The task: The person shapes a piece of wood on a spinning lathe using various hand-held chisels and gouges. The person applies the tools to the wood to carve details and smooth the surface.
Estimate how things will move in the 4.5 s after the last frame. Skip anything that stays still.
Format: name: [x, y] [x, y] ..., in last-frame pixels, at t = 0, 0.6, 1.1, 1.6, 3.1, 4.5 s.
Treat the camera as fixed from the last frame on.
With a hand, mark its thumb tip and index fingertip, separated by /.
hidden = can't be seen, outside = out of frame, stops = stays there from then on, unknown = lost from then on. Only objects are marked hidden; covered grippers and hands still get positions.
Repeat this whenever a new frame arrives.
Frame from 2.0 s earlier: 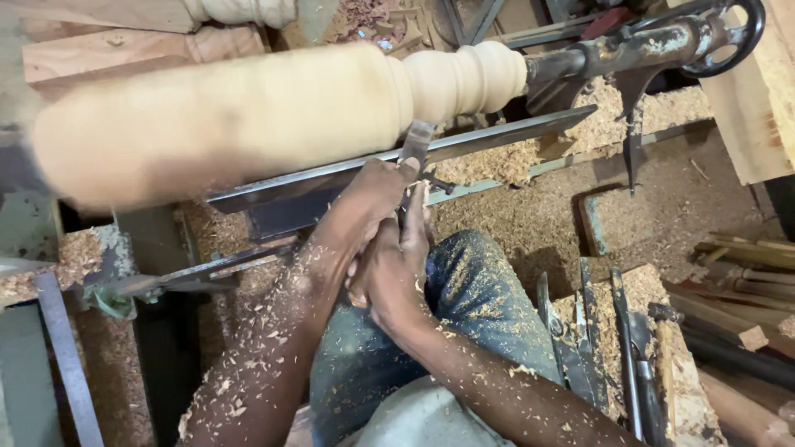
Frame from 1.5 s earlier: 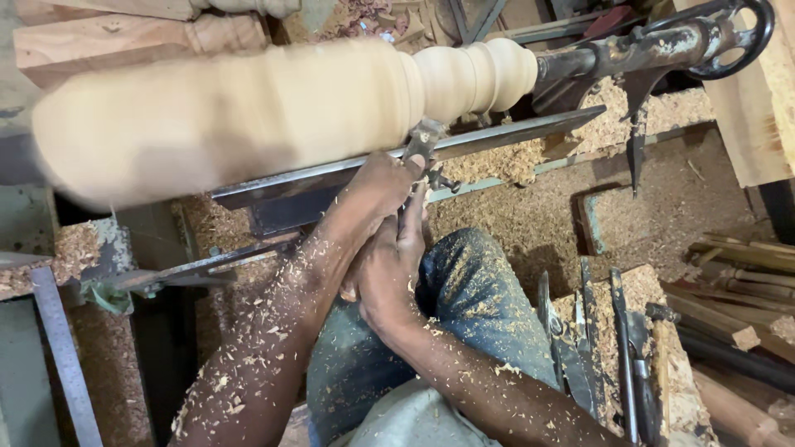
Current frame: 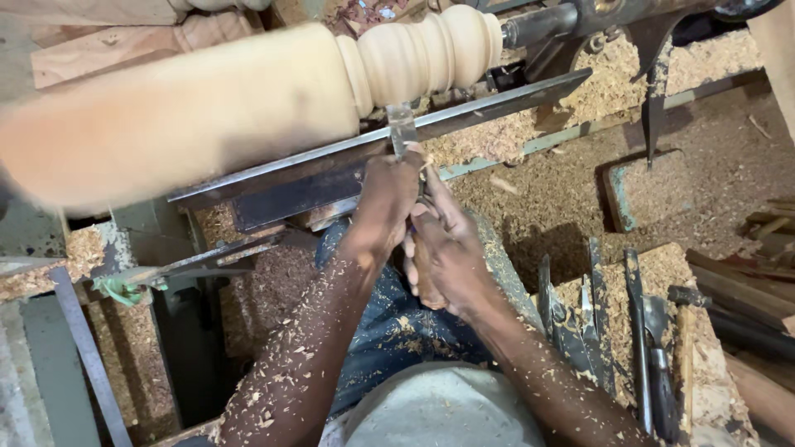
short wide flat chisel: [409, 164] [425, 143] [426, 130] [425, 128] [408, 151] [399, 169]
left hand: [413, 151]/[429, 176] [404, 126]/[421, 154] [407, 119]/[422, 149] [405, 118]/[421, 147] [393, 132]/[403, 159] [387, 135]/[392, 156]
right hand: [421, 217]/[430, 163] [456, 171]/[438, 134] [466, 153]/[443, 123] [468, 148]/[446, 120] [430, 188]/[426, 149] [407, 216]/[412, 160]

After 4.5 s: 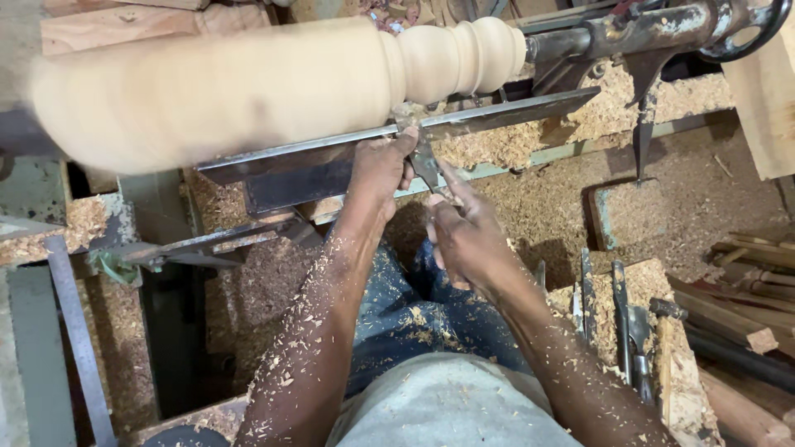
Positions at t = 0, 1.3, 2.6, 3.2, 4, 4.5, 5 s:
short wide flat chisel: [425, 165] [435, 153] [472, 156] [632, 289] [571, 393] hidden hidden
long narrow flat steel chisel: [588, 308] [588, 308] [588, 308] [588, 308] [588, 308] [604, 314] outside
left hand: [413, 134]/[416, 154] [418, 133]/[423, 157] [463, 146]/[469, 163] [453, 102]/[453, 53] unknown
right hand: [434, 206]/[440, 156] [454, 192]/[446, 146] [508, 191]/[495, 153] [632, 316]/[641, 289] [620, 398]/[627, 391] [567, 272]/[569, 272] [694, 249]/[697, 235]

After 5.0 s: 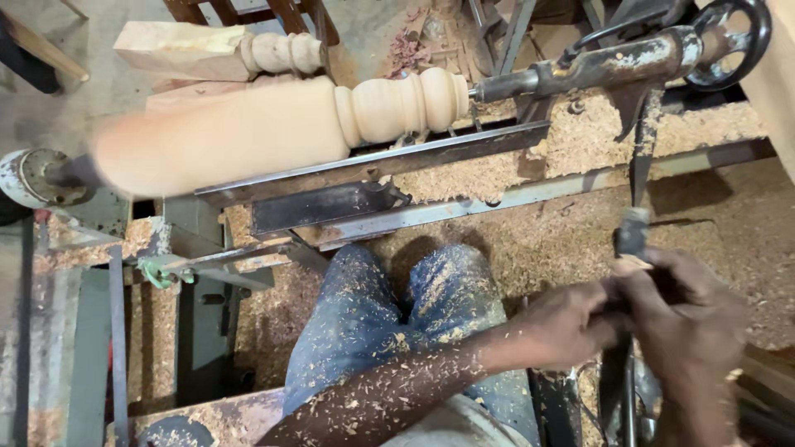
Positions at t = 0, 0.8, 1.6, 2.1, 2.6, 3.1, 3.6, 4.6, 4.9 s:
long narrow flat steel chisel: [625, 298] [465, 228] [486, 202] [514, 171] [529, 142] [563, 167] [530, 281] [404, 274] [396, 268]
left hand: [606, 333]/[605, 303] [425, 144]/[446, 160] [428, 140]/[451, 155] [437, 138]/[453, 158] [437, 129]/[454, 155] [550, 157]/[551, 163] [513, 262]/[498, 276] [399, 137]/[428, 159] [401, 136]/[427, 157]
right hand: [624, 269]/[634, 256] [480, 303]/[492, 263] [518, 290]/[527, 257] [570, 257]/[562, 223] [598, 222]/[584, 195] [627, 248]/[623, 235] [544, 312]/[533, 280] [424, 304]/[433, 258] [420, 302]/[432, 258]

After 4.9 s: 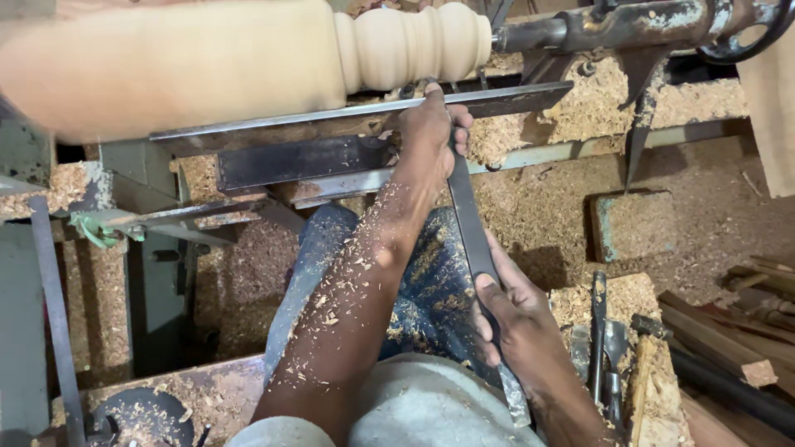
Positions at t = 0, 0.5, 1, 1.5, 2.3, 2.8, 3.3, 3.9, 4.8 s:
long narrow flat steel chisel: [476, 248] [474, 243] [488, 231] [471, 240] [467, 232] [485, 220] [506, 210] [518, 209] [462, 239]
left hand: [431, 83]/[461, 111] [432, 76]/[461, 109] [429, 71]/[461, 101] [438, 76]/[459, 102] [434, 72]/[454, 87] [432, 68]/[457, 91] [421, 66]/[452, 91] [416, 67]/[446, 90] [430, 72]/[447, 91]
right hand: [478, 280]/[482, 230] [475, 278]/[480, 220] [488, 261]/[488, 213] [466, 267]/[474, 220] [459, 266]/[468, 218] [485, 255]/[486, 206] [518, 242]/[509, 194] [533, 236]/[517, 190] [452, 268]/[464, 215]

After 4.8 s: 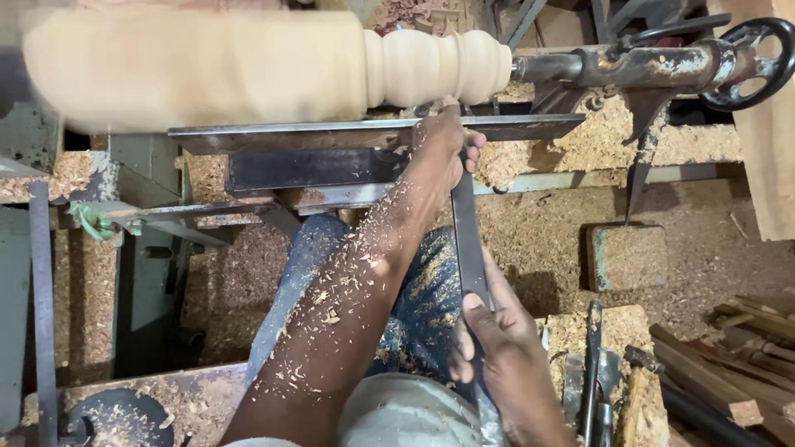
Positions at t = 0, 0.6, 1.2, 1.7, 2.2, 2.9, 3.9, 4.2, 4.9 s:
long narrow flat steel chisel: [471, 267] [495, 258] [538, 237] [524, 256] [491, 261] [498, 253] [488, 243] [492, 244] [515, 238]
left hand: [448, 98]/[463, 118] [444, 96]/[468, 124] [438, 95]/[464, 120] [438, 100]/[462, 123] [449, 107]/[472, 133] [452, 107]/[476, 133] [452, 108]/[471, 129] [454, 110]/[472, 131] [453, 104]/[471, 123]
right hand: [467, 300]/[478, 245] [499, 291]/[500, 235] [553, 265]/[537, 218] [538, 283]/[526, 233] [498, 300]/[503, 251] [502, 294]/[509, 252] [498, 308]/[508, 264] [504, 308]/[511, 263] [539, 297]/[535, 253]

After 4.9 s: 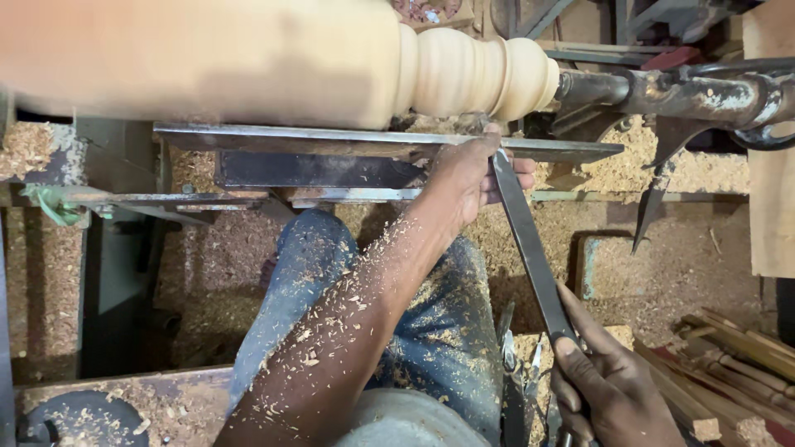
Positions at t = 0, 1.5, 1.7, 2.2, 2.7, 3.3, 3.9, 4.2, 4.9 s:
long narrow flat steel chisel: [542, 283] [568, 254] [566, 258] [575, 235] [583, 218] [576, 224] [609, 295] [591, 304] [557, 288]
left hand: [495, 123]/[509, 145] [488, 135]/[495, 150] [491, 134]/[504, 156] [485, 129]/[501, 152] [483, 129]/[492, 154] [489, 158]/[479, 183] [489, 108]/[496, 58] [564, 167]/[543, 191] [531, 128]/[550, 150]
right hand: [560, 352]/[558, 299] [607, 317]/[591, 273] [599, 323]/[584, 281] [621, 295]/[601, 259] [626, 270]/[604, 235] [633, 276]/[608, 246] [627, 384]/[624, 330] [604, 374]/[605, 312] [575, 330]/[579, 270]

